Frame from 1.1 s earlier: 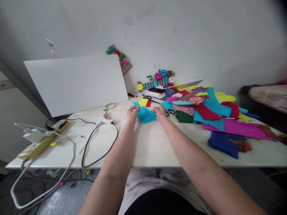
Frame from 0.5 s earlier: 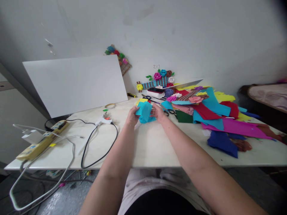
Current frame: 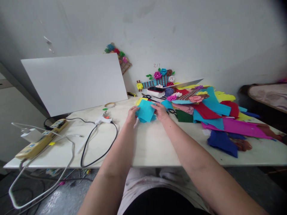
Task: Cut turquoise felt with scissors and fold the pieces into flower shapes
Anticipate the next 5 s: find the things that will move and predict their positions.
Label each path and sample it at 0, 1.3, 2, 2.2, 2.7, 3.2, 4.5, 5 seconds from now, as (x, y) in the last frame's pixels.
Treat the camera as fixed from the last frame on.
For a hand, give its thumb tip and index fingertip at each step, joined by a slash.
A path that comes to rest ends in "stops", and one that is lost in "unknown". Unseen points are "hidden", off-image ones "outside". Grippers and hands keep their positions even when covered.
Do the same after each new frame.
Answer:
turquoise felt square: (146, 110) (145, 107) (148, 107) (147, 111) (147, 112) (149, 118) stops
left hand: (140, 107)/(137, 110) (133, 104)/(142, 106) (140, 105)/(144, 113) (136, 103)/(144, 108) (143, 109)/(144, 111) (147, 112)/(146, 114) (142, 110)/(144, 109) (144, 112)/(145, 109)
right hand: (151, 105)/(153, 106) (153, 103)/(154, 107) (155, 104)/(159, 107) (154, 106)/(160, 108) (152, 104)/(151, 108) (150, 111)/(150, 111) (152, 111)/(149, 109) (153, 110)/(149, 108)

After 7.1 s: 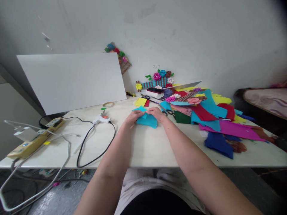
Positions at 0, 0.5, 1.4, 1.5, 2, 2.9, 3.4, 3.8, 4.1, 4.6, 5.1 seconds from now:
turquoise felt square: (147, 118) (147, 118) (144, 111) (144, 111) (145, 114) (146, 118) (147, 118) (147, 118) (147, 118) (147, 116) (146, 114)
left hand: (145, 112)/(142, 116) (147, 113)/(142, 115) (140, 106)/(138, 111) (140, 106)/(138, 112) (142, 107)/(138, 113) (146, 110)/(143, 116) (146, 110)/(144, 114) (146, 110)/(145, 113) (146, 111)/(146, 112) (145, 109)/(143, 114) (143, 107)/(141, 111)
right hand: (146, 112)/(148, 114) (146, 110)/(151, 113) (146, 108)/(146, 111) (145, 109)/(146, 112) (147, 111)/(147, 105) (147, 111)/(145, 110) (147, 111)/(146, 110) (147, 111)/(147, 110) (147, 111)/(146, 110) (150, 104)/(148, 109) (145, 110)/(145, 110)

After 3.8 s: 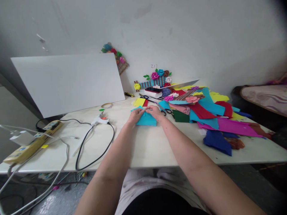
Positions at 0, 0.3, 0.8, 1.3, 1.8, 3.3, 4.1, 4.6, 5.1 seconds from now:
left hand: (145, 110)/(144, 113) (145, 111)/(144, 112) (144, 109)/(142, 114) (141, 107)/(140, 111) (142, 108)/(140, 111) (141, 108)/(138, 113) stops
right hand: (146, 111)/(145, 110) (145, 111)/(145, 110) (148, 104)/(147, 109) (144, 110)/(143, 110) (142, 112)/(144, 112) (144, 110)/(144, 111) (146, 112)/(141, 110) (148, 109)/(143, 111) (145, 109)/(151, 113)

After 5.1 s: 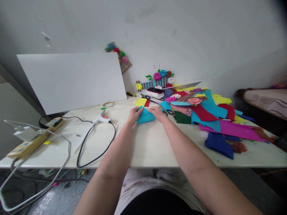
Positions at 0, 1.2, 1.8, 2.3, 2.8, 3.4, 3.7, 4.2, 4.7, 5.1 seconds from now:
left hand: (144, 108)/(140, 113) (142, 106)/(141, 113) (142, 106)/(141, 112) (146, 112)/(144, 106) (144, 109)/(143, 105) (144, 111)/(145, 108) (145, 109)/(145, 110) (146, 111)/(144, 107) (143, 107)/(142, 113) (145, 109)/(144, 112)
right hand: (147, 109)/(152, 113) (145, 111)/(151, 113) (146, 111)/(150, 113) (146, 109)/(148, 111) stops

